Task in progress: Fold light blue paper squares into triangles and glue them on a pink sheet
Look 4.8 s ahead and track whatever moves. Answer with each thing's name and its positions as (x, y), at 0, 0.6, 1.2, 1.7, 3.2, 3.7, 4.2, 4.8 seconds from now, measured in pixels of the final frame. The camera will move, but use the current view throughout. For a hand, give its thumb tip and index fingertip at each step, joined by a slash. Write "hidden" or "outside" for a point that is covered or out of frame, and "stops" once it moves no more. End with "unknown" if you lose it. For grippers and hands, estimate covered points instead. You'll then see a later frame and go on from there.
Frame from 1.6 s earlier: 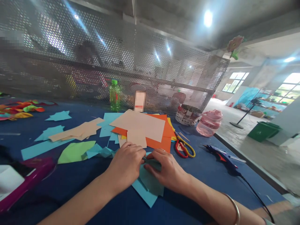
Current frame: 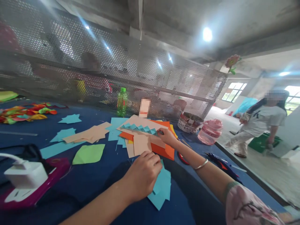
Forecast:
light blue paper square: hidden hidden hidden hidden (153, 159) (157, 151) (154, 162) (150, 153)
left hand: (157, 168)/(159, 172) (157, 169)/(158, 173) (159, 169)/(158, 174) (156, 165)/(156, 169) (152, 154)/(146, 155) (149, 144)/(139, 154) unknown
right hand: (153, 133)/(154, 131) (161, 132)/(160, 131) (162, 149)/(158, 151) (164, 150)/(159, 152) (160, 149)/(162, 155) (165, 144)/(166, 150) (159, 150)/(159, 153) (156, 158)/(154, 156)

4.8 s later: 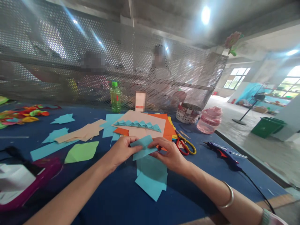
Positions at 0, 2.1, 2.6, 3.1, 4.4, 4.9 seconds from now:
right hand: (150, 152)/(148, 150) (152, 144)/(157, 150) (152, 145)/(158, 151) (153, 146)/(158, 151) (148, 148)/(151, 153) (148, 148)/(154, 154)

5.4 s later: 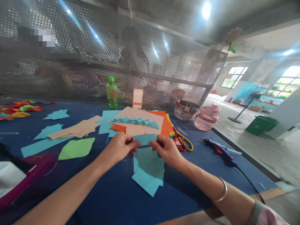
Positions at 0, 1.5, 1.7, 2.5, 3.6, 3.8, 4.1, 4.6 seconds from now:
light blue paper square: (145, 140) (143, 145) (143, 154) (140, 163) stops
right hand: (148, 142)/(155, 149) (152, 144)/(148, 134) (147, 152)/(139, 147) (150, 167)/(146, 170) (142, 166)/(146, 165) stops

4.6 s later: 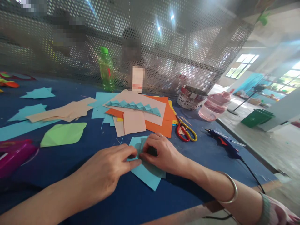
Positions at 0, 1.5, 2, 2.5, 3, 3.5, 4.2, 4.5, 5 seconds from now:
left hand: (120, 162)/(140, 166) (123, 161)/(138, 170) (121, 161)/(138, 170) (120, 161)/(139, 169) (120, 153)/(136, 154) (130, 162)/(131, 173) (136, 158)/(132, 165) stops
right hand: (141, 156)/(145, 155) (145, 158)/(144, 146) (149, 155)/(144, 145) (154, 147)/(145, 144) (146, 158)/(141, 160) (143, 162)/(143, 162) (141, 166)/(143, 163) (140, 167)/(143, 164) (139, 169)/(143, 164)

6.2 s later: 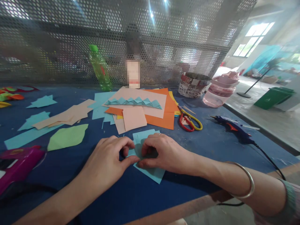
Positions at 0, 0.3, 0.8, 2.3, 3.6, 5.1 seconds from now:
left hand: (135, 155)/(132, 150) (134, 155)/(131, 155) (135, 154)/(132, 159) (128, 172)/(142, 168) (135, 156)/(133, 159) (133, 154)/(128, 156)
right hand: (140, 166)/(145, 158) (139, 167)/(145, 157) (138, 167)/(145, 156) (143, 153)/(145, 153) (145, 152)/(145, 153) (141, 164)/(143, 152)

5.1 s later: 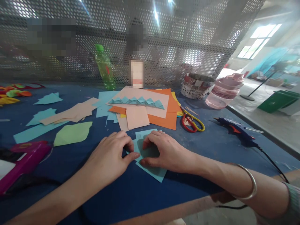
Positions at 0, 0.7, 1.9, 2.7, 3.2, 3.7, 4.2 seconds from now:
left hand: (135, 152)/(130, 154) (125, 163)/(140, 167) (128, 168)/(143, 168) (127, 168)/(145, 170) (128, 169)/(144, 172) (128, 167)/(140, 175) (130, 164)/(144, 166)
right hand: (143, 162)/(145, 150) (143, 163)/(143, 151) (143, 155)/(147, 152) (145, 152)/(147, 152) stops

